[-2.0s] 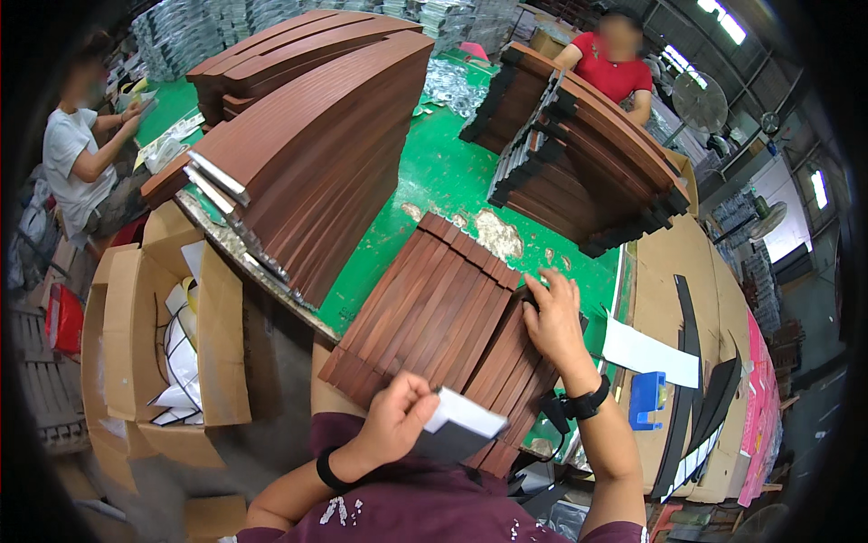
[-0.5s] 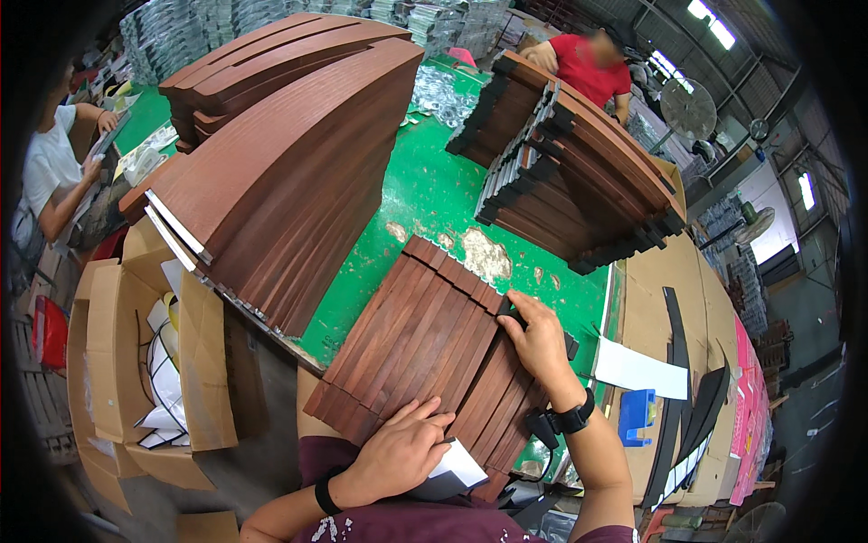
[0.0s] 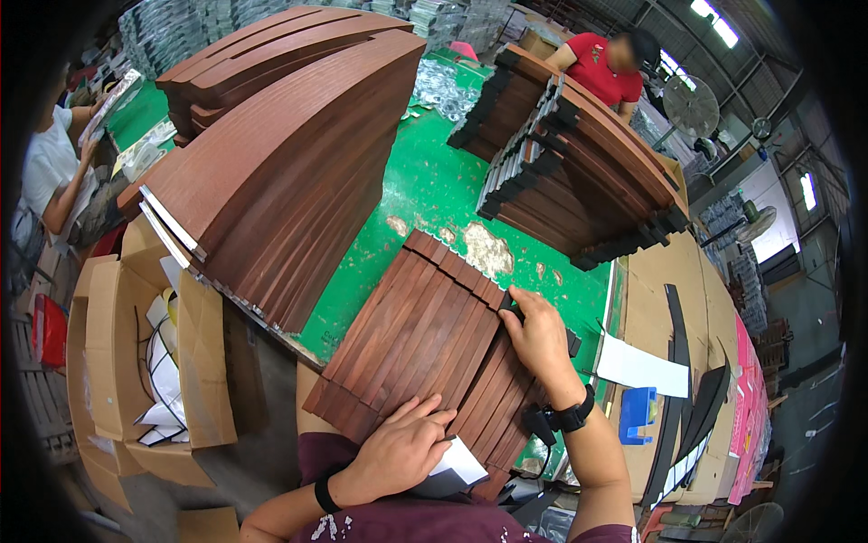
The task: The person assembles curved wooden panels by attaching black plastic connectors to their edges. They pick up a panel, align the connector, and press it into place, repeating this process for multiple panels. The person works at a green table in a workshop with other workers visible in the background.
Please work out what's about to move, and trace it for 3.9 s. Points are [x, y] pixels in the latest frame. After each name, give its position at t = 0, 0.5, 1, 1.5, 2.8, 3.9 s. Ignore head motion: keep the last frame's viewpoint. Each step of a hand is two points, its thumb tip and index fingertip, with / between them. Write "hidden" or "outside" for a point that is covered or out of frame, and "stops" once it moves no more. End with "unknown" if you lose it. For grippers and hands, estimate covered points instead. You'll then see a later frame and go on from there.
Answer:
white backing sheet with black adhesive pads: [450, 471] [450, 463] [417, 447] [437, 458] stops
small black adhesive pad: [514, 307] [516, 308] [513, 327] hidden hidden hidden
small black adhesive pad: hidden hidden hidden [528, 333] [504, 299] [508, 307]
left hand: [450, 446]/[437, 436] [431, 437]/[424, 433] [396, 394]/[406, 398] [420, 416]/[410, 411] [432, 434]/[418, 422] [429, 431]/[416, 419]
right hand: [503, 314]/[512, 290] [518, 326]/[524, 282] [449, 455]/[441, 436] [505, 346]/[524, 320] [495, 311]/[502, 281] [493, 316]/[508, 275]

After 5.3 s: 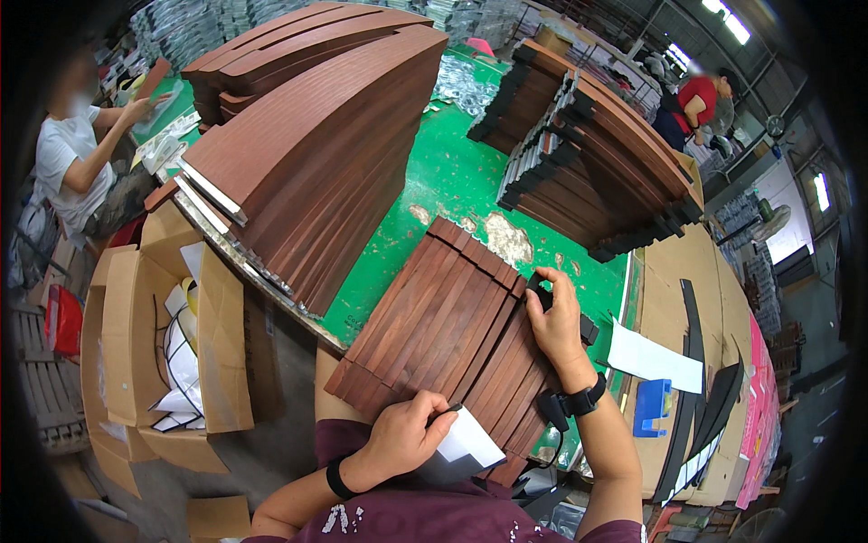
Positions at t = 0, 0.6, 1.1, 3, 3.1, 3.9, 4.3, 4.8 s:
white backing sheet with black adhesive pads: [460, 448] [462, 447] [460, 449] [429, 418] [431, 415] [456, 443] stops
small black adhesive pad: [540, 289] [529, 290] [528, 289] [529, 307] [529, 307] hidden hidden hidden
small black adhesive pad: hidden hidden hidden [458, 414] [467, 404] [526, 288] stops
left hand: [453, 416]/[439, 405] [454, 417]/[440, 406] [454, 418]/[440, 407] [397, 369]/[404, 374] [401, 374]/[404, 378] [447, 415]/[435, 402] stops
right hand: [527, 295]/[540, 271] [517, 299]/[526, 277] [518, 299]/[527, 279] [480, 426]/[476, 412] [487, 415]/[484, 401] [509, 295]/[518, 268] stops

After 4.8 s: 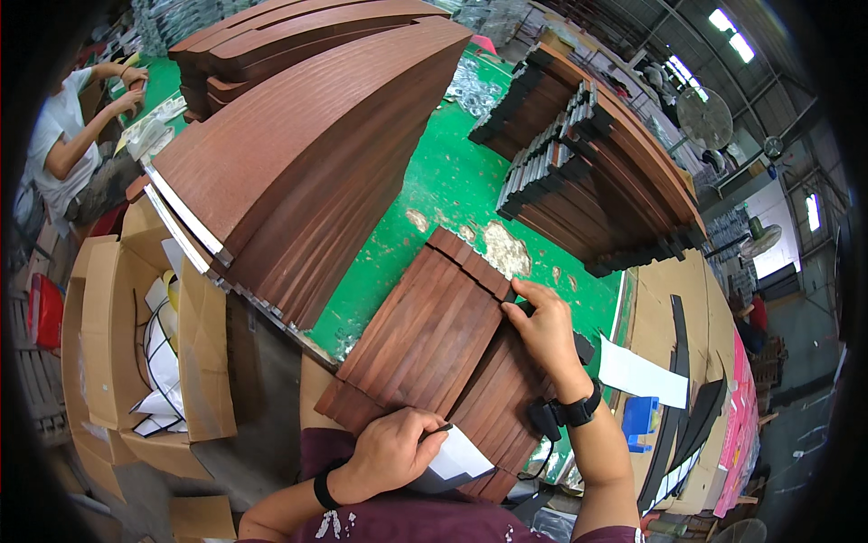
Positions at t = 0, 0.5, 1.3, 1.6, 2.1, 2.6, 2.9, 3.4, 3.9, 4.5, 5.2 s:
white backing sheet with black adhesive pads: [452, 463] [445, 453] [413, 436] [431, 448] [437, 459] [437, 460] [437, 460] [425, 438] [425, 443] [431, 439] [444, 431]
small black adhesive pad: [521, 304] [528, 301] [531, 327] hidden hidden hidden hidden hidden hidden hidden hidden
small black adhesive pad: hidden hidden hidden [538, 319] [517, 292] [515, 293] [512, 294] [525, 294] [517, 295] stops
left hand: [445, 434]/[430, 424] [419, 418]/[411, 411] [363, 378]/[378, 378] [408, 407]/[399, 401] [426, 423]/[413, 410] [428, 426]/[415, 413] [427, 425]/[414, 412] [399, 394]/[399, 398] [400, 381]/[415, 383] [393, 407]/[410, 416] [415, 410]/[418, 408]
right hand: [507, 306]/[515, 284] [521, 314]/[532, 275] [472, 460]/[463, 451] [518, 337]/[537, 311] [503, 299]/[512, 273] [503, 299]/[512, 273] [499, 299]/[512, 270] [523, 305]/[535, 268] [416, 464]/[407, 433] [417, 463]/[412, 443] [424, 465]/[420, 454]

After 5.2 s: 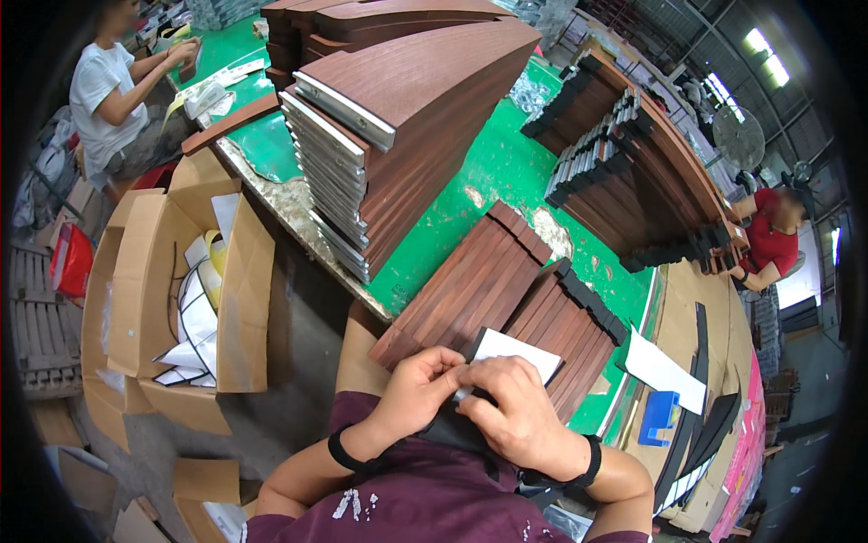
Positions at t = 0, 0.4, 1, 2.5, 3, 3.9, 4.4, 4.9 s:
white backing sheet with black adhesive pads: [491, 386] [495, 414] [497, 409] [482, 387] [484, 394] [486, 409] stops
small black adhesive pad: [465, 395] [569, 260] [555, 265] [555, 267] [555, 267] hidden hidden hidden
small black adhesive pad: hidden hidden hidden hidden [478, 386] [551, 261] stops
reddish-brown wooden slat: [505, 305] [505, 305] [509, 311] [521, 311] [521, 311] hidden hidden hidden
left hand: [463, 366]/[465, 365] [477, 389]/[472, 380] [478, 390]/[470, 382] [452, 357]/[454, 361] [460, 368]/[459, 339] [469, 390]/[464, 376] stops
right hand: [471, 417]/[470, 403] [562, 271]/[584, 249] [539, 273]/[553, 252] [506, 397]/[500, 376] [483, 419]/[476, 401] [535, 266]/[543, 240] [535, 266]/[542, 241] [537, 267]/[548, 230]

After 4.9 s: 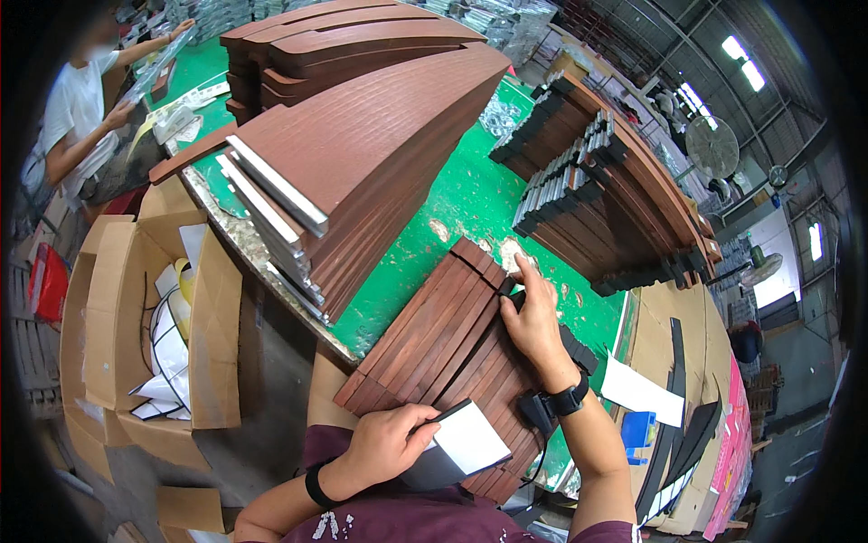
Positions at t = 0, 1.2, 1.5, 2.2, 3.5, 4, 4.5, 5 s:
white backing sheet with black adhesive pads: [456, 447] [438, 428] [447, 444] [462, 461] hidden [464, 459] stops
small black adhesive pad: [515, 295] [546, 315] [546, 315] hidden hidden hidden hidden hidden
small black adhesive pad: hidden hidden [492, 388] [503, 287] stops
reddish-brown wooden slat: [464, 356] [496, 355] [496, 355] hidden hidden hidden hidden hidden
left hand: [436, 428]/[431, 415] [401, 393]/[407, 395] [422, 417]/[414, 410] [447, 440]/[436, 433] unknown
right hand: [504, 301]/[514, 263] [437, 472]/[438, 455] [483, 407]/[500, 383] [488, 289]/[496, 265] [491, 289]/[505, 268] stops

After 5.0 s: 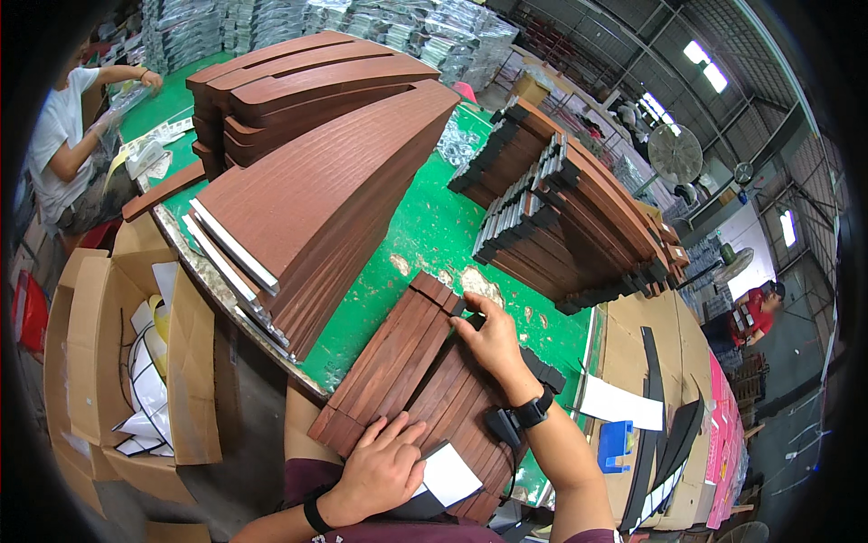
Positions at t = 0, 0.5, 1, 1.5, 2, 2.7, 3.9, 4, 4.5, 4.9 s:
white backing sheet with black adhesive pads: [439, 482] [438, 483] [438, 480] [420, 464] [427, 452] [420, 480] [420, 492] [419, 492] [421, 492] [436, 499]
reddish-brown wooden slat: [416, 368] [416, 368] [425, 372] [428, 388] [465, 411] stops
left hand: [421, 465]/[410, 459] [420, 464]/[409, 460] [418, 459]/[409, 454] [387, 444]/[380, 437] [376, 401]/[377, 403] [398, 477]/[406, 456] [407, 486]/[415, 472] [408, 485]/[415, 471] [405, 481]/[404, 469] [418, 490]/[416, 474]
right hand: [454, 322]/[467, 294] [453, 319]/[464, 301] [456, 322]/[458, 289] [475, 353]/[475, 322] [461, 514]/[463, 498] [432, 513]/[444, 496] [419, 516]/[429, 491] [420, 516]/[429, 492] [421, 520]/[432, 493] [428, 529]/[434, 518]

